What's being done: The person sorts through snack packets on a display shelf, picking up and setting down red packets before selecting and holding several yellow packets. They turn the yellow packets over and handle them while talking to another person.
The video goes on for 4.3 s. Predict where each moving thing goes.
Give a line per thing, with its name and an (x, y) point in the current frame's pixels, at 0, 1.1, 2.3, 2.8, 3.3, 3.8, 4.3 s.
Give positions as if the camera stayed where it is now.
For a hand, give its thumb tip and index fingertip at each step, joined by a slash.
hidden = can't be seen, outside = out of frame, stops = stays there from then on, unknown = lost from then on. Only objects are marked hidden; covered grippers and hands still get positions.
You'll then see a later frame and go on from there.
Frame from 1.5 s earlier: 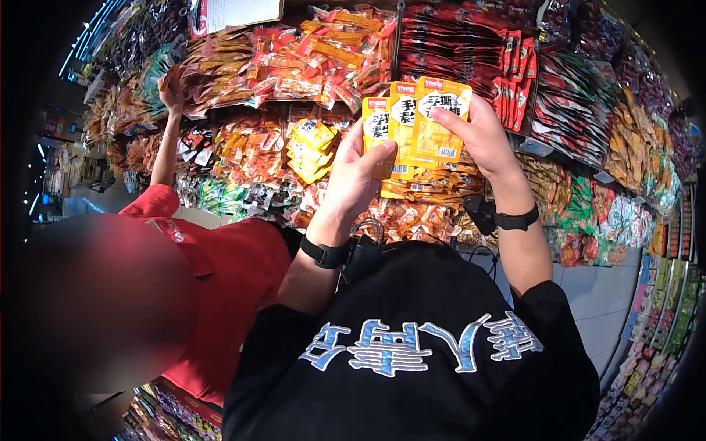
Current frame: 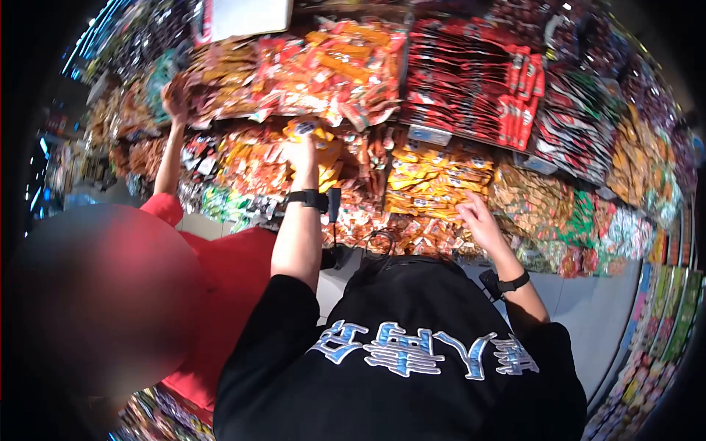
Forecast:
bunch of yellow snack packets: hidden hidden (438, 175) (483, 181) (487, 173) (479, 191) (518, 221)
left hand: (311, 132)/(292, 139) (344, 186)/(323, 171) (404, 156)/(419, 161) (403, 158)/(415, 159) (398, 175)/(412, 189) (446, 184)/(462, 188) (505, 237)/(503, 221)
right hand: (461, 208)/(464, 193) (421, 146)/(424, 134) (460, 188)/(441, 169) (487, 187)/(480, 166) (501, 179)/(500, 166) (494, 185)/(488, 170) (525, 227)/(522, 211)

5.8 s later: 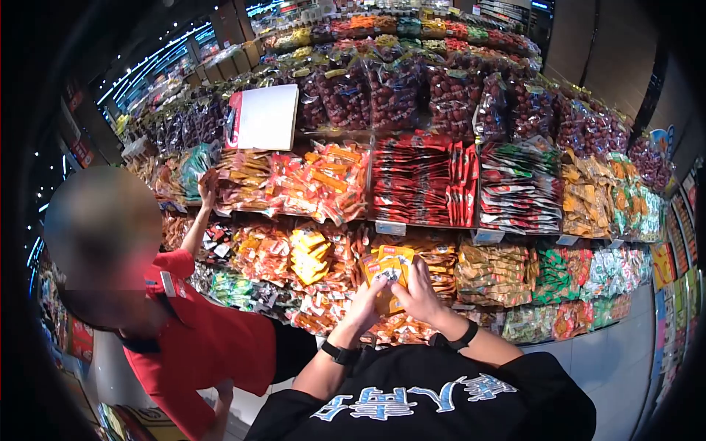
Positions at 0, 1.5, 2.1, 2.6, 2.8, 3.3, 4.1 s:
bunch of yellow snack packets: (389, 276) (397, 302) (393, 318) (399, 309) (402, 301) (381, 299) (362, 291)
left hand: (381, 276)/(390, 270) (402, 300)/(412, 299) (396, 318)/(398, 307) (403, 311)/(404, 302) (405, 302)/(406, 289) (389, 299)/(397, 287) (363, 307)/(370, 295)
right hand: (392, 285)/(405, 256) (398, 331)/(398, 270) (456, 245)/(446, 199) (485, 277)/(491, 220) (410, 338)/(410, 271) (375, 331)/(374, 274) (435, 246)/(448, 209)

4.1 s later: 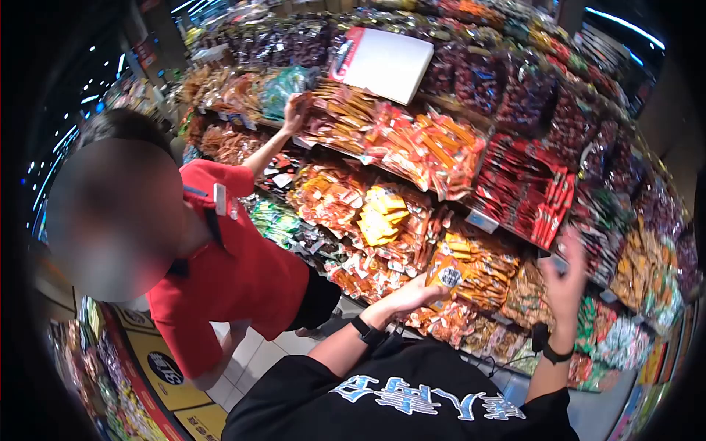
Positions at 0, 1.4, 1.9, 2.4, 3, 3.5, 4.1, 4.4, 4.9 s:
bunch of yellow snack packets: (446, 276) (468, 293) (463, 270) (456, 262) (460, 263) (439, 250) (414, 256) stops
single yellow snack packet: hidden hidden (470, 273) (484, 266) (496, 265) (485, 277) (499, 220) (487, 212) (486, 212)
left hand: (444, 293)/(450, 282) (467, 308)/(467, 298) (464, 273)/(469, 261) (455, 259)/(466, 255) (463, 268)/(463, 256) (444, 250)/(440, 245) (417, 253)/(411, 244) (410, 259)/(402, 245) (413, 259)/(408, 249)
right hand: (546, 260)/(567, 231) (465, 289)/(473, 283) (471, 277)/(471, 262) (485, 270)/(484, 256) (496, 262)/(496, 247) (484, 272)/(488, 256) (503, 222)/(504, 208) (490, 210)/(493, 200) (486, 212)/(492, 201)

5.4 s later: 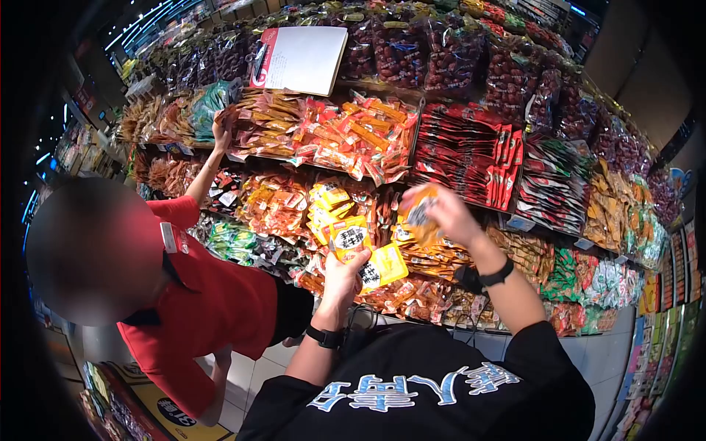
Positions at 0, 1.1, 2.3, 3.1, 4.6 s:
bunch of yellow snack packets: (365, 254) (387, 244) (381, 253) stops
single yellow snack packet: (420, 213) (406, 256) (394, 264) stops
left hand: (366, 252)/(364, 244) (392, 251)/(390, 237) (388, 262)/(381, 245) (383, 257)/(378, 240) (387, 257)/(380, 242)
right hand: (428, 211)/(411, 193) (412, 252)/(408, 241) (432, 208)/(437, 185) (448, 177)/(459, 152) (436, 177)/(448, 152)

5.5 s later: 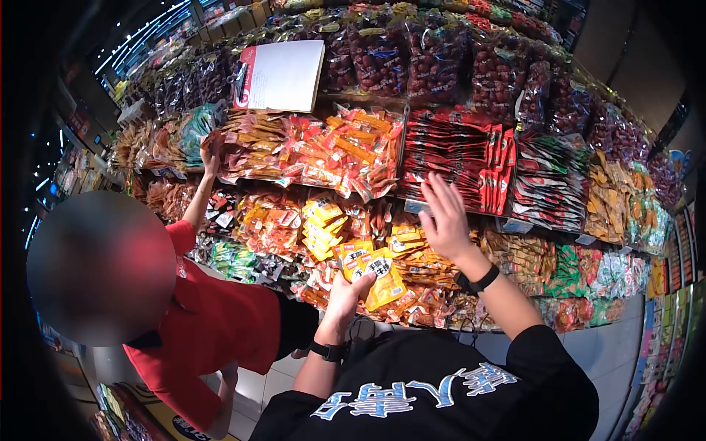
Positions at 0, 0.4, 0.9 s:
right hand: (423, 213)/(425, 184) (403, 228)/(412, 194) unknown

